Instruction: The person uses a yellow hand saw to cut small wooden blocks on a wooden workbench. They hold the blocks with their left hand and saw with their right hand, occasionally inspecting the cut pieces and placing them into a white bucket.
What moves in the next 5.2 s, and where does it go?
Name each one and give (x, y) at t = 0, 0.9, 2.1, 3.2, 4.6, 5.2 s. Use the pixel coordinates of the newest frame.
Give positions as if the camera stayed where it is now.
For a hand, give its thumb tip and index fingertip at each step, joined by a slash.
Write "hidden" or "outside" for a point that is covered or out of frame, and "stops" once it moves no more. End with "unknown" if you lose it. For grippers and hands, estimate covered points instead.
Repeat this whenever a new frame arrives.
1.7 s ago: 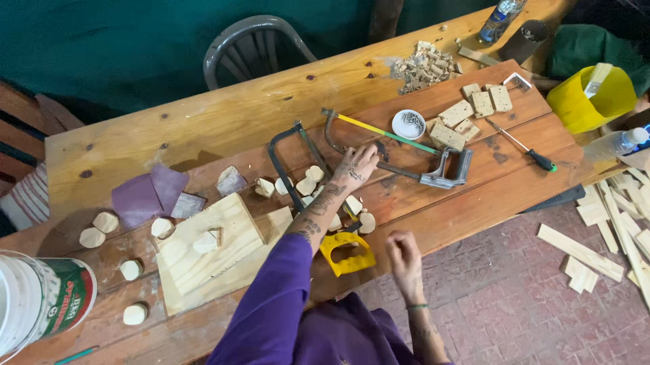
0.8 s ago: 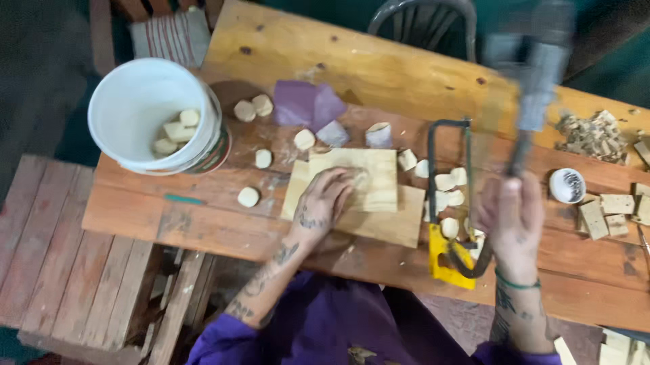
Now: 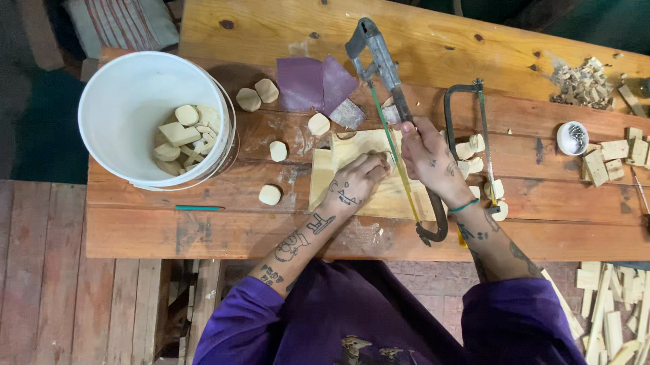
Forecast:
grey metal hacksaw with green and yellow blade: (406, 120) (402, 122) (461, 154) (534, 176) stops
yellow-handled hacksaw with black frame: (453, 157) (453, 157) (453, 157) (453, 157) (424, 142) (419, 179)
small pale wooden block: (384, 161) (383, 160) (373, 147) (368, 165) (381, 169) (374, 168)
left hand: (388, 173)/(382, 176) (388, 170)/(381, 176) (377, 156)/(376, 158) (403, 177)/(398, 177) (397, 179)/(394, 179) (388, 179)/(384, 181)
right hand: (409, 125)/(394, 131) (405, 123)/(391, 132) (466, 168)/(457, 181) (527, 190)/(541, 194) (433, 229)/(431, 243) (435, 267)/(438, 283)

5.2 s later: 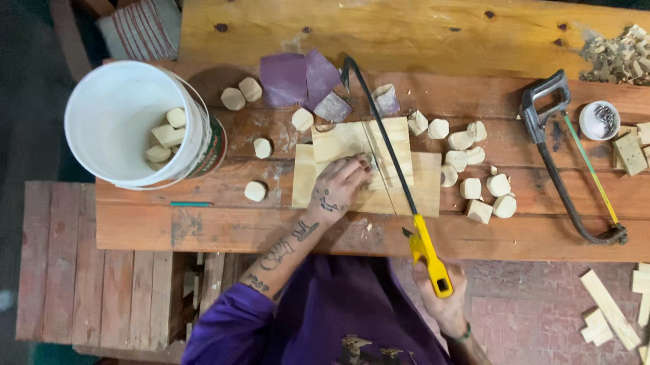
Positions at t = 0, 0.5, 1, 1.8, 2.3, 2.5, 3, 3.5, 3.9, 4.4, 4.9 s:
yellow-handled hacksaw with black frame: (399, 172) (401, 164) (404, 164) (398, 132) (404, 123) (398, 127) (376, 105) (364, 93) (387, 124) (426, 166) (392, 110)
left hand: (367, 174)/(366, 176) (379, 178)/(369, 182) (368, 171)/(367, 172) (383, 171)/(365, 153) (394, 148)/(369, 158) (381, 144)/(364, 151) (374, 141)/(362, 149) (370, 140)/(359, 150) (370, 141)/(357, 150) (366, 134)/(357, 148) (366, 131)/(355, 143)
right hand: (421, 265)/(424, 283) (418, 256)/(429, 269) (423, 253)/(431, 275) (417, 215)/(419, 234) (413, 220)/(414, 241) (417, 216)/(418, 236) (406, 178)/(409, 192) (393, 162)/(397, 172) (421, 201)/(438, 208) (444, 255)/(453, 273) (425, 203)/(430, 220)

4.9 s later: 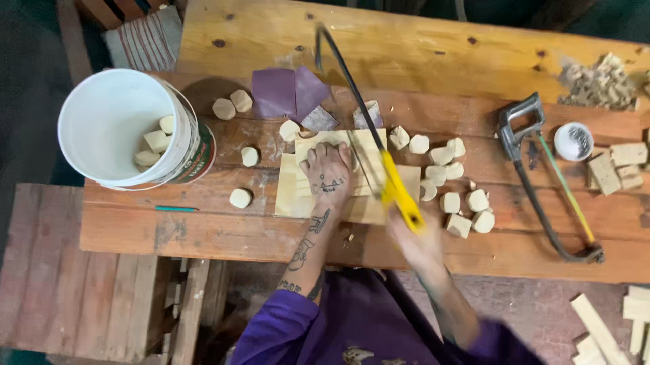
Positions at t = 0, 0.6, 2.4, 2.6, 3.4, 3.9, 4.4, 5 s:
yellow-handled hacksaw with black frame: (371, 127) (350, 107) (419, 203) (381, 147) (403, 179) (372, 100) (409, 103) (460, 121)
left hand: (346, 144)/(336, 156) (345, 147)/(337, 157) (342, 148)/(333, 156) (345, 151)/(336, 159) (342, 148)/(333, 159) (344, 149)/(334, 158) (364, 165)/(348, 169) (352, 197)/(349, 173)
right hand: (398, 215)/(403, 233) (370, 176)/(376, 189) (454, 288)/(450, 294) (414, 227)/(418, 236) (423, 261)/(426, 281) (383, 158)/(395, 181) (424, 171)/(419, 196) (456, 205)/(453, 225)

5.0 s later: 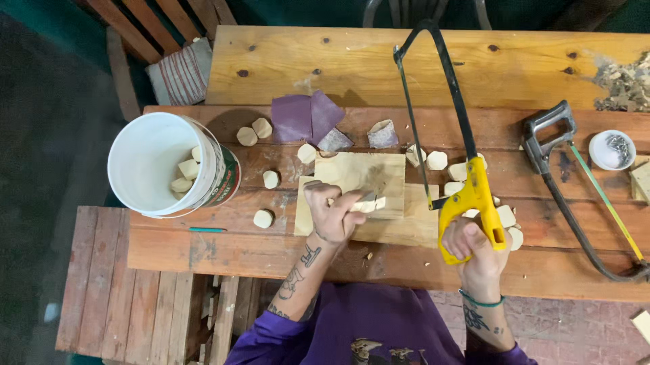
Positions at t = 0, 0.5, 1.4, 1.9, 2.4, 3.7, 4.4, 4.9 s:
yellow-handled hacksaw with black frame: (468, 140) (419, 169) (401, 165) (403, 162) (429, 181) (380, 138) (403, 156) (402, 174)
small pale wooden block: (368, 205) (376, 198) (368, 192) hidden hidden hidden hidden hidden
left hand: (363, 220)/(360, 195) (383, 212)/(373, 195) (381, 200)/(355, 191) (372, 176)/(360, 185) (363, 163)/(355, 172) (364, 170)/(355, 180) (365, 175)/(355, 184) (362, 173)/(351, 185)
right hand: (468, 226)/(467, 246) (430, 255)/(434, 276) (419, 250)/(417, 271) (412, 242)/(413, 269) (454, 256)/(467, 282) (408, 212)/(425, 226) (416, 226)/(421, 247) (413, 260)/(417, 284)

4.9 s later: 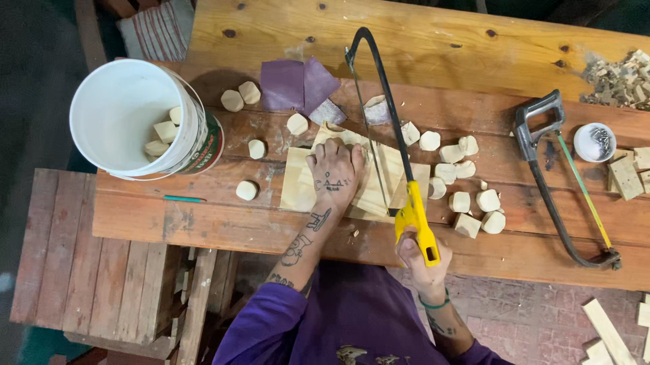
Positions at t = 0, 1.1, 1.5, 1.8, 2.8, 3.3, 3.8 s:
yellow-handled hacksaw with black frame: (402, 149) (403, 170) (396, 142) (399, 120) (418, 195) (401, 167) (385, 126)
left hand: (359, 147)/(345, 159) (357, 146)/(346, 156) (369, 155)/(355, 162) (366, 157)/(353, 166) (362, 151)/(349, 159) stops
right hand: (407, 237)/(409, 261) (425, 255)/(424, 246) (393, 232)/(394, 238) (403, 196)/(407, 221) (432, 285)/(438, 296) (420, 258)/(422, 260) (401, 212)/(403, 213)

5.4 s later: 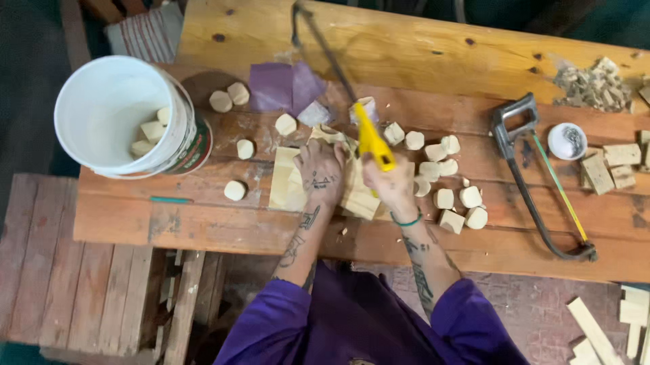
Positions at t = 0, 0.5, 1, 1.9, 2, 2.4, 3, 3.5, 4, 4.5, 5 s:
yellow-handled hacksaw with black frame: (350, 96) (471, 179) (452, 161) (444, 162) stops
small pale wooden block: hidden (350, 150) (304, 160) (223, 149) (183, 161) (222, 164) (299, 174) (336, 192) (342, 191) stops
pale wooden board with a notched corner: (345, 172) (354, 171) (350, 177) (363, 148) (370, 151) (350, 150) (334, 173) stops
left hand: (343, 147)/(331, 155) (340, 144)/(329, 152) (291, 153)/(303, 157) (201, 131)/(260, 105) (170, 147)/(214, 158) (196, 147)/(258, 110) (282, 162)/(301, 148) (327, 174)/(331, 187) (333, 177)/(350, 179) (338, 182)/(336, 204) (329, 176)/(340, 200)
right hand: (366, 166)/(369, 180) (467, 267)/(472, 275) (426, 234)/(452, 223) (459, 205)/(454, 155) (472, 224)/(465, 164) (438, 202)/(436, 163) (382, 203)/(383, 182) (354, 182)/(350, 209) (363, 177)/(362, 210) (359, 186)/(355, 209) (363, 181)/(356, 203)

